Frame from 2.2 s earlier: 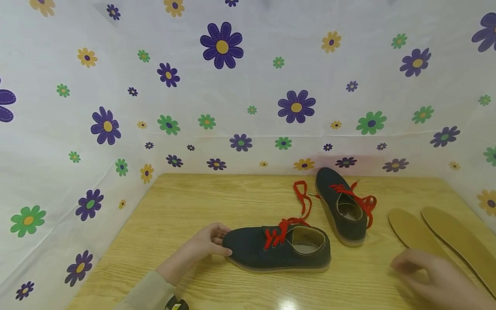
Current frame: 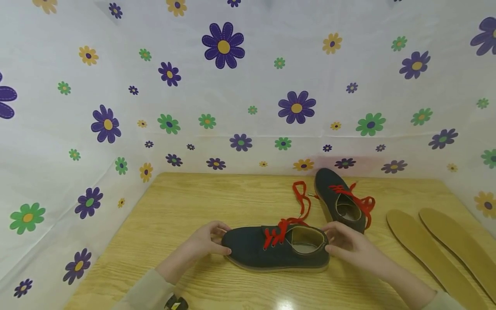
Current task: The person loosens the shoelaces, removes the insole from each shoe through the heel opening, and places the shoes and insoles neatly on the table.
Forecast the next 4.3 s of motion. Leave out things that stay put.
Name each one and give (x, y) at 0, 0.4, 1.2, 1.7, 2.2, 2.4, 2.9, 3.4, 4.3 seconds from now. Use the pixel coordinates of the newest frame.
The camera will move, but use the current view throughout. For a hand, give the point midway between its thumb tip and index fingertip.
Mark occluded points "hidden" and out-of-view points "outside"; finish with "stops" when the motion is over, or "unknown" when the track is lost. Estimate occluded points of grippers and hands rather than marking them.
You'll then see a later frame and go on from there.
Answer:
navy shoe with red laces: (276, 248) (276, 247) (281, 228) (288, 212) (295, 209) (296, 211) (293, 215) (293, 210) (292, 206)
left hand: (225, 237) (225, 234) (237, 199) (248, 177) (260, 174) (264, 177) (269, 182) (271, 182) (270, 186)
right hand: (310, 234) (309, 233) (309, 233) (309, 226) (308, 224) (305, 228) (294, 230) (292, 223) (292, 220)

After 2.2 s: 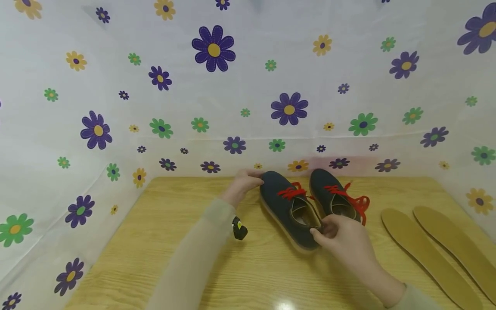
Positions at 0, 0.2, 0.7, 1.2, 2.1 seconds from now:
left hand: (255, 176) (258, 178) (264, 183) (266, 184) (265, 188)
right hand: (303, 226) (301, 230) (290, 231) (287, 225) (287, 222)

